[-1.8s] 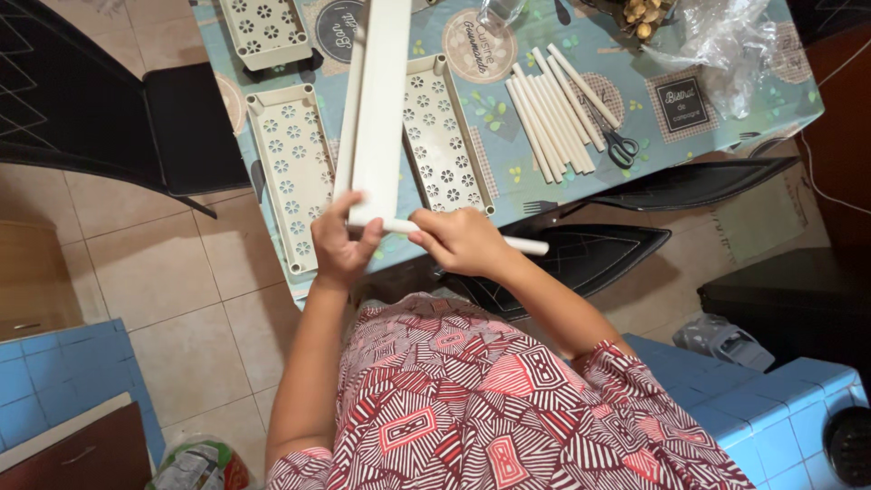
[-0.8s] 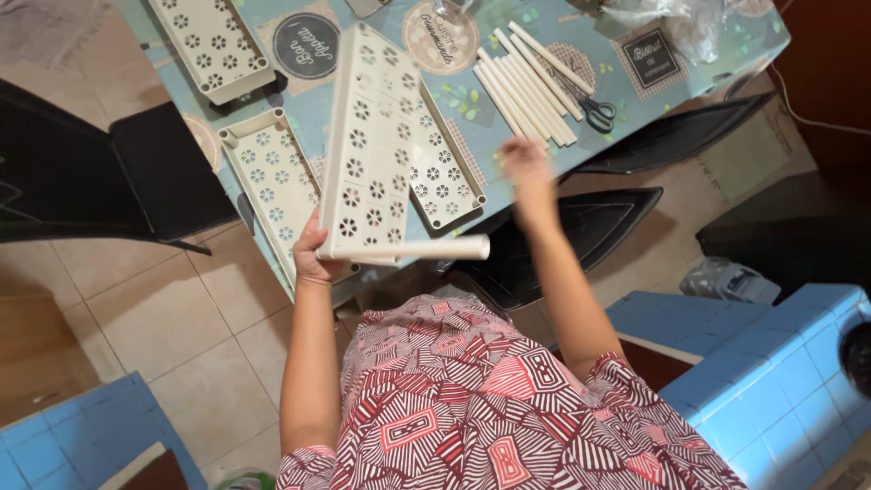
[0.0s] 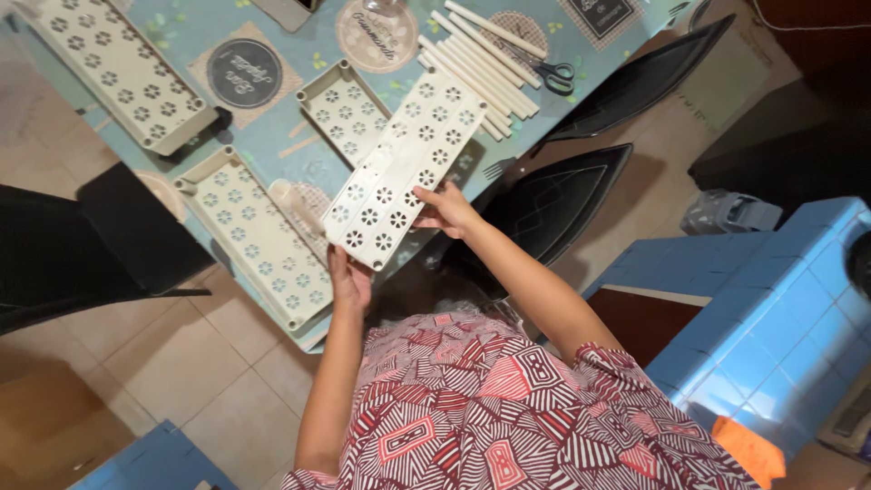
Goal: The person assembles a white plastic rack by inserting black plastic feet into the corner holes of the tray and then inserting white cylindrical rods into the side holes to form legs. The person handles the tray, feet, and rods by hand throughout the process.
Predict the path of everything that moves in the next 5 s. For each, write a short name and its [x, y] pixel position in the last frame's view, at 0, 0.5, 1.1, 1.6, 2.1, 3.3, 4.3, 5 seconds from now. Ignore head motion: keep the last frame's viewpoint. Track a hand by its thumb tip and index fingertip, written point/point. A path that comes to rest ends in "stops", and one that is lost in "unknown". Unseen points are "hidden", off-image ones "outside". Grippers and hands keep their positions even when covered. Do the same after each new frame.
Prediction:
white perforated plastic tray: [404, 169] [362, 161] [367, 179] [354, 172] [347, 188] [306, 200] [346, 219] [319, 213]
white plastic rod: [306, 218] [260, 250] [273, 259] [274, 184] [327, 123] [431, 158] [469, 181] [443, 142]
white plastic rod: [447, 104] [447, 104] [447, 94] [401, 218] [396, 275] [443, 266] [458, 284] [466, 275]
left hand: [337, 246]/[336, 230] [346, 244]/[326, 230] [348, 257]/[325, 249] [297, 245]/[299, 232] [289, 237]/[293, 227] [335, 213]/[332, 203] [378, 216]/[377, 210] [373, 230]/[352, 218]
right hand: [417, 189]/[420, 178] [459, 139]/[459, 127] [458, 130]/[459, 109] [442, 219]/[419, 204] [409, 255]/[387, 241] [448, 239]/[420, 232] [413, 272]/[423, 264] [413, 241]/[418, 223]

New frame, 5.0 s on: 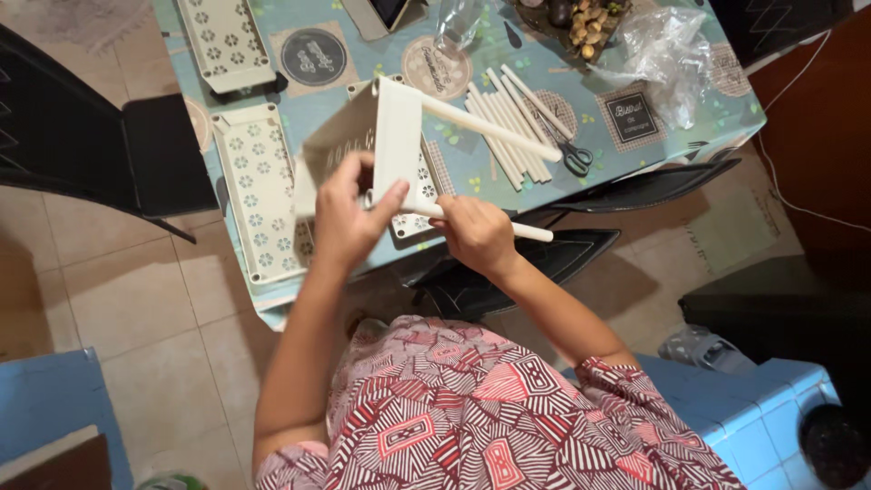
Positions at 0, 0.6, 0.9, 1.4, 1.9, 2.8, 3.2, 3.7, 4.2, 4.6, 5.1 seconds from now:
white perforated plastic tray: [361, 150] [322, 196] [314, 205] [331, 177] [320, 189] [334, 177] [322, 166] [323, 174] [319, 127] [330, 133] [327, 135]
white plastic rod: [490, 129] [464, 177] [464, 194] [462, 151] [457, 181] [453, 187] [439, 202] [435, 225] [440, 225] [453, 223] [436, 247]
white plastic rod: [476, 222] [458, 250] [466, 263] [460, 223] [444, 255] [430, 261] [418, 268] [424, 290] [414, 259] [437, 241] [428, 255]
left hand: [401, 183]/[386, 168] [406, 180]/[381, 190] [407, 183]/[379, 194] [381, 164]/[369, 177] [389, 185]/[370, 197] [349, 208]/[352, 198] [328, 196]/[296, 171] [353, 202]/[341, 185] [352, 217]/[325, 193] [321, 180]/[335, 176] [333, 204]/[331, 196]
right hand: [428, 217]/[439, 202] [423, 227]/[431, 234] [427, 224]/[434, 251] [413, 220]/[432, 210] [412, 240]/[425, 242] [412, 200]/[426, 175] [392, 207]/[405, 188] [399, 221]/[413, 220] [406, 230]/[416, 231] [385, 246]/[407, 221] [382, 260]/[401, 254]

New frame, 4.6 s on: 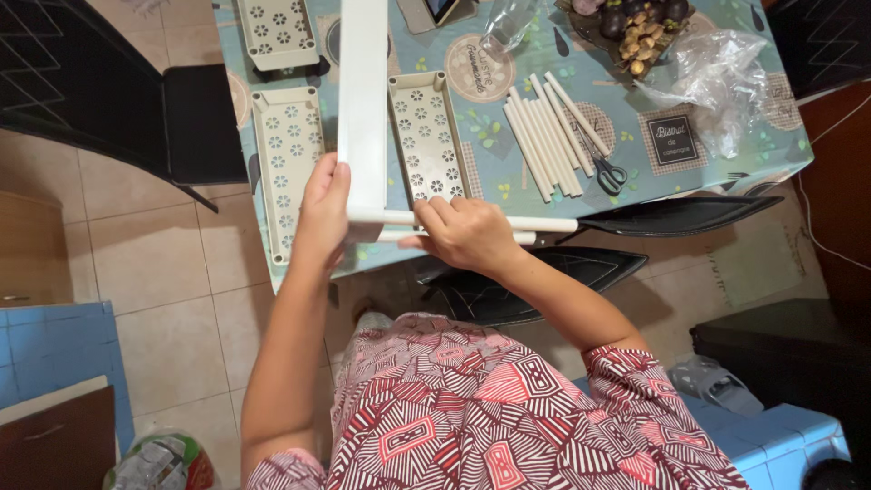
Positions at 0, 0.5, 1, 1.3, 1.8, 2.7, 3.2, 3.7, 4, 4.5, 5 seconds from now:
white perforated plastic tray: [363, 116] [360, 118] [421, 111] [355, 114] [351, 133] [384, 165] [378, 181] [360, 161] [333, 150] [322, 158] [330, 152]
white plastic rod: [476, 222] [454, 244] [469, 259] [483, 253] [528, 206] [510, 65] [490, 63] [482, 51] [488, 53] [476, 120] [433, 143]
white plastic rod: [456, 238] [445, 251] [459, 220] [480, 199] [521, 140] [454, 39] [436, 46] [422, 34] [408, 35] [447, 53] [434, 82]
white plastic rod: hidden hidden hidden hidden [521, 135] [521, 135] [504, 136] [525, 178] [472, 213] [386, 256] [437, 247]
left hand: [348, 162]/[362, 159] [356, 188]/[355, 180] [390, 230]/[391, 213] [349, 175]/[331, 142] [229, 148]/[289, 118] [316, 241]/[323, 207] [328, 262]/[325, 230] [311, 250]/[309, 214] [286, 236]/[288, 198] [276, 223]/[278, 198] [326, 218]/[332, 206]
right hand: [405, 237]/[431, 214] [398, 251]/[417, 247] [397, 265]/[405, 260] [392, 259]/[414, 247] [454, 218]/[457, 213] [534, 193]/[530, 181] [504, 176]/[511, 158] [518, 197]/[513, 187] [475, 233]/[464, 210] [371, 262]/[346, 229] [425, 249]/[384, 226]

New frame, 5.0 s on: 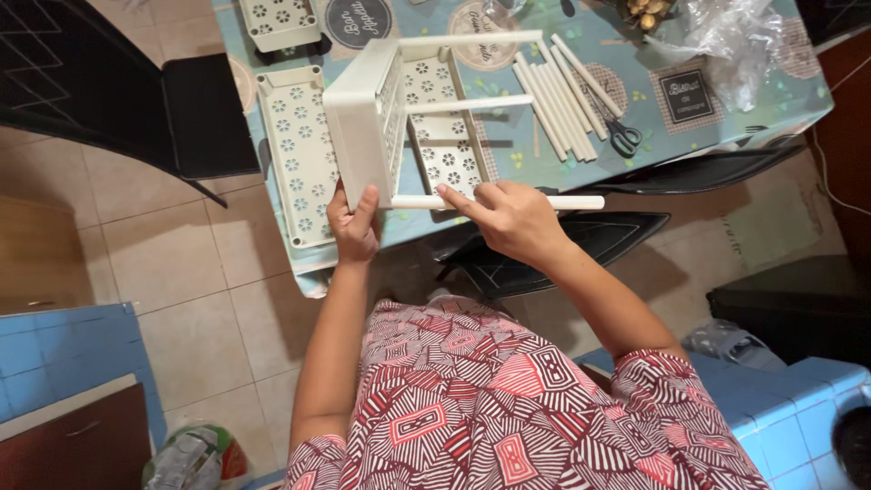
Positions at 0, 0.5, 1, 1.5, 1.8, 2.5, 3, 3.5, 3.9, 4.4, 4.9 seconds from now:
white perforated plastic tray: [367, 122] [416, 129] [456, 98] [405, 108] [431, 91] [410, 99] [395, 99] [406, 91] [381, 106] [399, 118] [419, 128]
white plastic rod: [470, 105] [490, 122] [515, 102] [491, 73] [499, 69] [501, 61] [476, 57] [472, 55] [465, 32] [501, 14] [515, 3]
white plastic rod: [470, 39] [485, 63] [526, 38] [493, 13] [508, 8] outside outside outside outside outside outside
white plastic rod: [497, 203] [527, 203] [534, 194] [516, 182] [510, 210] [541, 185] [524, 176] [514, 196] [522, 167] [493, 154] [504, 188]
left hand: [369, 190]/[372, 177] [425, 189]/[418, 171] [455, 186]/[445, 147] [410, 152]/[403, 156] [439, 157]/[425, 160] [415, 142]/[410, 149] [404, 133]/[398, 155] [423, 163]/[412, 168] [365, 184]/[373, 174] [349, 186]/[347, 176] [375, 214]/[373, 188]
right hand: [476, 209]/[438, 188] [500, 215]/[474, 193] [489, 208]/[482, 189] [454, 206]/[469, 185] [450, 214]/[466, 210] [446, 211]/[462, 187] [451, 197]/[477, 186] [451, 214]/[467, 206] [453, 203]/[460, 188] [494, 216]/[484, 212] [544, 124]/[547, 106]

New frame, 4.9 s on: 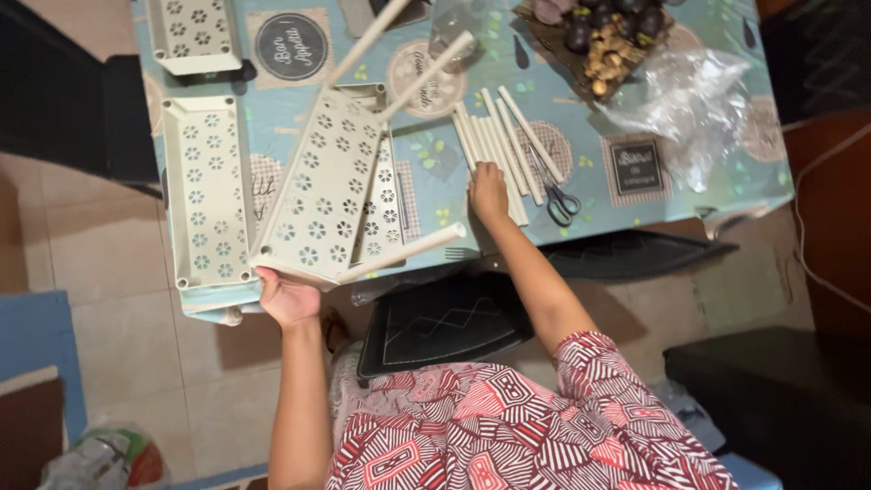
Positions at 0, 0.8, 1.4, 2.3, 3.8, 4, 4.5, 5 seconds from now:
white perforated plastic tray: [321, 185] [288, 174] [289, 181] [291, 183] [315, 165] [328, 171] [337, 176] [307, 177]
white plastic rod: [426, 76] [385, 54] [384, 72] [381, 72] [403, 58] [427, 70] [429, 84] [396, 78]
white plastic rod: [365, 41] [310, 35] [319, 43] [317, 44] [334, 31] [360, 44] [370, 51] [335, 48]
white plastic rod: [400, 255] [384, 243] [380, 256] [376, 257] [324, 251] [305, 263] [286, 270] [235, 268]
white plastic rod: hidden [458, 151] [442, 163] [441, 178] [443, 227] [441, 232] [432, 238] [416, 262]
white plastic rod: hidden [449, 154] [437, 162] [428, 167] [434, 198] [430, 199] [416, 204] [371, 234]
left hand: [257, 269]/[266, 240] [231, 271]/[233, 244] [234, 276]/[238, 251] [238, 275]/[244, 249] [246, 244]/[265, 216] [254, 236]/[273, 214] [269, 255]/[281, 240] [387, 230]/[355, 203]
right hand: [473, 184]/[477, 168] [463, 178]/[473, 172] [447, 186]/[458, 179] [433, 176]/[431, 187] [435, 232]/[432, 231] [432, 237]/[428, 236] [425, 241]/[415, 243] [418, 261]/[417, 283]

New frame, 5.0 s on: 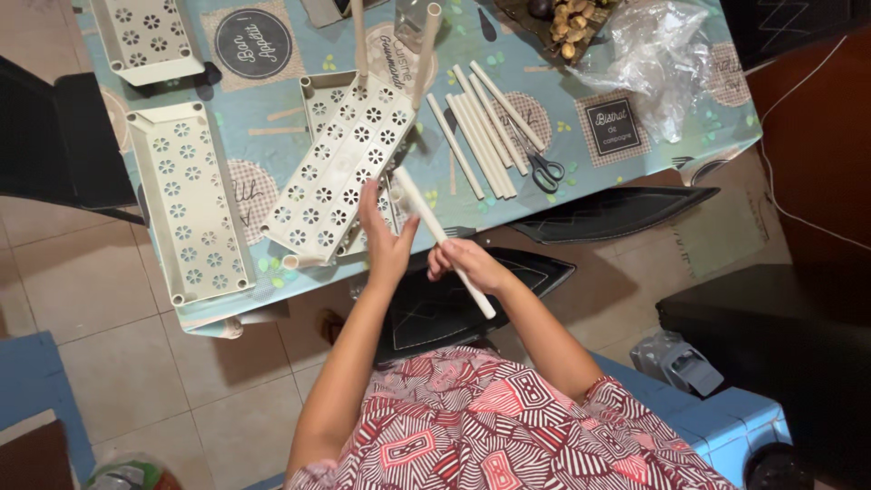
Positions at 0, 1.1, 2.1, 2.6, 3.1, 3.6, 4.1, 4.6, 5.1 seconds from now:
white plastic rod: [444, 242] [538, 169] [488, 168] [480, 177] [470, 212] [467, 216] [454, 206] [454, 209] [456, 191]
white plastic rod: [396, 220] [435, 242] [422, 241] [415, 227] [415, 224] [408, 236] [396, 249] [396, 257] [398, 258]
left hand: [411, 215]/[377, 192] [427, 227]/[441, 230] [408, 211]/[427, 224] [435, 205]/[423, 204] [442, 216]/[420, 211] [430, 217]/[413, 215] [414, 226]/[402, 227] [411, 231]/[398, 236] [396, 231]/[397, 233]
right hand: [446, 241]/[446, 263] [539, 161]/[532, 172] [466, 162]/[476, 166] [454, 195]/[466, 173] [450, 211]/[453, 210] [444, 218]/[441, 211] [441, 204]/[445, 199] [442, 207]/[445, 200] [455, 188]/[462, 155]

